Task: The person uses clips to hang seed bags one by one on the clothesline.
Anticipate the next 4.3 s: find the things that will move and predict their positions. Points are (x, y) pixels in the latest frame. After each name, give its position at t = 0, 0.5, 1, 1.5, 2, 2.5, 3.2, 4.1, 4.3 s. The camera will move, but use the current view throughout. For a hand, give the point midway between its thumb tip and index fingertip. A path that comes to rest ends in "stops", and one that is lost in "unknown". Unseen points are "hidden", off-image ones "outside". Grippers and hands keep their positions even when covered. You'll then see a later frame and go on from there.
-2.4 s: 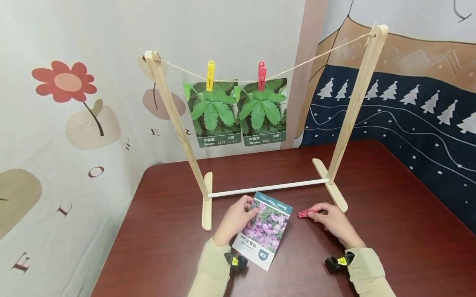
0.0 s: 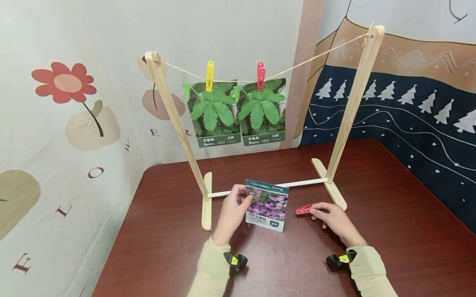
purple flower seed bag: (266, 205) (265, 201) (267, 201) (267, 199) (270, 204) (271, 208) (281, 200) (293, 175) (296, 173)
red clothespin: (304, 210) (304, 210) (304, 210) (304, 210) (304, 211) (305, 211) (308, 207) (325, 181) (329, 177)
left hand: (244, 194) (244, 197) (245, 202) (245, 213) (245, 218) (246, 218) (254, 217) (266, 196) (269, 194)

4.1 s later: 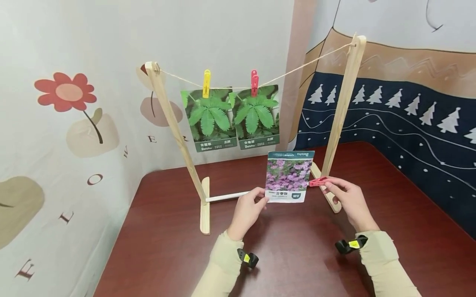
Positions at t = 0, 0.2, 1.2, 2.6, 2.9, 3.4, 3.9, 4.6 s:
purple flower seed bag: (288, 177) (290, 175) (295, 152) (297, 130) (294, 124) (301, 120) (302, 114) (301, 110)
red clothespin: (318, 181) (322, 177) (336, 147) (329, 113) (328, 103) (328, 85) (327, 75) (320, 60)
left hand: (263, 197) (265, 195) (271, 176) (273, 158) (271, 152) (277, 148) (278, 142) (280, 140)
right hand: (320, 182) (324, 178) (339, 147) (329, 114) (329, 104) (327, 83) (327, 69) (319, 51)

